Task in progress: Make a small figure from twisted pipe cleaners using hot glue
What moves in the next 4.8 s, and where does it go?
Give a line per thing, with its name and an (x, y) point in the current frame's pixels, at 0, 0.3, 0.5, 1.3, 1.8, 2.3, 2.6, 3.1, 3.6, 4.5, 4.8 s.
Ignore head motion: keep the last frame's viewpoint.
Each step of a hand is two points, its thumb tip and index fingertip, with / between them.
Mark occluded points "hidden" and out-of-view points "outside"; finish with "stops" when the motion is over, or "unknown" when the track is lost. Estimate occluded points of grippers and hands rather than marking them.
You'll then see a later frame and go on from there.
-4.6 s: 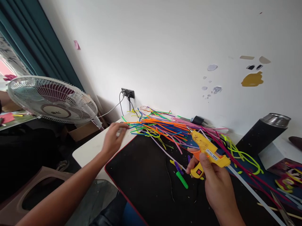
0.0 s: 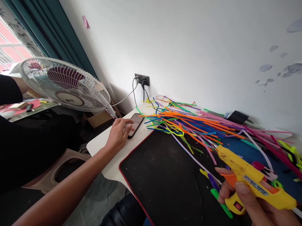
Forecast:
yellow hot glue gun: hidden hidden (256, 177) (291, 182) outside outside outside outside outside outside (301, 176)
left hand: (131, 125)/(133, 123) (144, 134)/(146, 133) (178, 156)/(179, 155) outside/(238, 193) (257, 206)/(253, 181) (253, 179)/(245, 161) (226, 157)/(224, 153) (201, 138)/(202, 137) (194, 146)/(198, 144) (200, 135)/(204, 136) (196, 148)/(196, 150)

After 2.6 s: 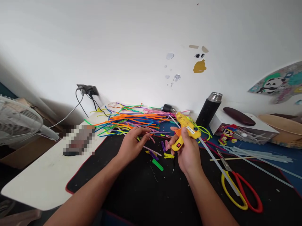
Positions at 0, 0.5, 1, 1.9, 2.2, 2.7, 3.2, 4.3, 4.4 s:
yellow hot glue gun: (186, 127) (186, 127) (181, 129) (174, 129) stops
left hand: (150, 134)/(151, 132) (139, 128)/(141, 127) (141, 136)/(144, 134) (141, 127)/(145, 126) (139, 137)/(142, 139) (138, 135)/(141, 137) (147, 130)/(150, 129) (146, 129)/(150, 129) (144, 128)/(148, 129)
right hand: (184, 127)/(172, 129) (185, 126)/(172, 130) (181, 127)/(170, 131) (174, 128)/(164, 134) (172, 129)/(163, 134) (172, 129)/(161, 135) (171, 129)/(160, 134) (171, 129)/(162, 135) (172, 130)/(163, 134)

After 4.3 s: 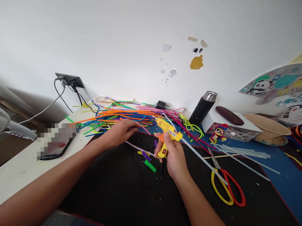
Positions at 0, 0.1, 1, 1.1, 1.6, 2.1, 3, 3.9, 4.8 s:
yellow hot glue gun: (168, 131) (170, 131) (172, 129) (177, 127) (184, 127) (184, 127) (175, 129) (167, 129) (162, 132)
folded green pipe cleaner piece: (150, 166) (150, 166) (150, 166) (150, 166) (150, 166) (150, 166) (147, 143) (140, 126) (139, 125)
left hand: (138, 129)/(142, 129) (137, 128)/(140, 128) (141, 111)/(139, 119) (128, 100)/(128, 107) (100, 86)/(99, 90) unknown
right hand: (166, 131)/(155, 136) (167, 131)/(157, 135) (171, 130)/(160, 134) (178, 127)/(165, 132) (184, 125)/(172, 130) (184, 126)/(171, 130) (173, 129)/(162, 132) (161, 128)/(155, 133) (157, 133)/(152, 141)

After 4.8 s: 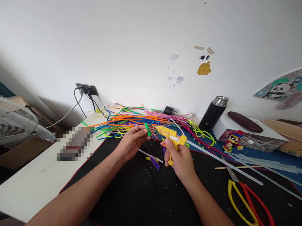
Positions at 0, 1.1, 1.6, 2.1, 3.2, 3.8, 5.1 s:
right hand: (167, 138)/(161, 146) (165, 140)/(162, 152) (165, 140)/(162, 151) (165, 139)/(163, 153) (164, 140)/(163, 154) (163, 140)/(163, 155) (162, 140)/(163, 156)

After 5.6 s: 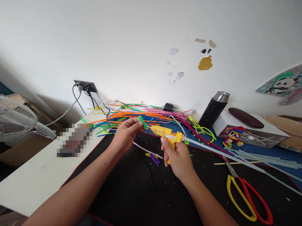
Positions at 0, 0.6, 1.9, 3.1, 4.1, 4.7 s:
yellow hot glue gun: (167, 134) (167, 135) (167, 135) (171, 153) (185, 171) (180, 179)
right hand: (161, 136)/(162, 152) (162, 136)/(163, 152) (160, 136)/(162, 152) (174, 148)/(169, 160) (189, 173)/(188, 182) (174, 163)/(172, 164)

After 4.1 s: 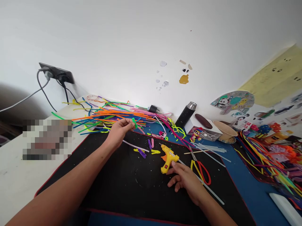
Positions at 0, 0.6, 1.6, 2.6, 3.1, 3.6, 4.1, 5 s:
yellow hot glue gun: (169, 157) (166, 162) stops
folded green pipe cleaner piece: (134, 123) (136, 125) (138, 126) (142, 131) (144, 131) (145, 133) stops
folded yellow pipe cleaner piece: (156, 152) (156, 152) (153, 149) (153, 127) (153, 128) (154, 130) stops
left hand: (137, 123)/(133, 124) (138, 124)/(135, 126) (142, 127)/(138, 128) (145, 131)/(142, 131) (146, 132)/(143, 132) (148, 134)/(145, 133) (148, 134)/(144, 134) (148, 134)/(143, 134)
right hand: (169, 160)/(167, 168) (159, 154)/(157, 155) (156, 152)/(155, 153) (149, 128)/(149, 131) (147, 130)/(147, 133) (147, 131)/(148, 134) stops

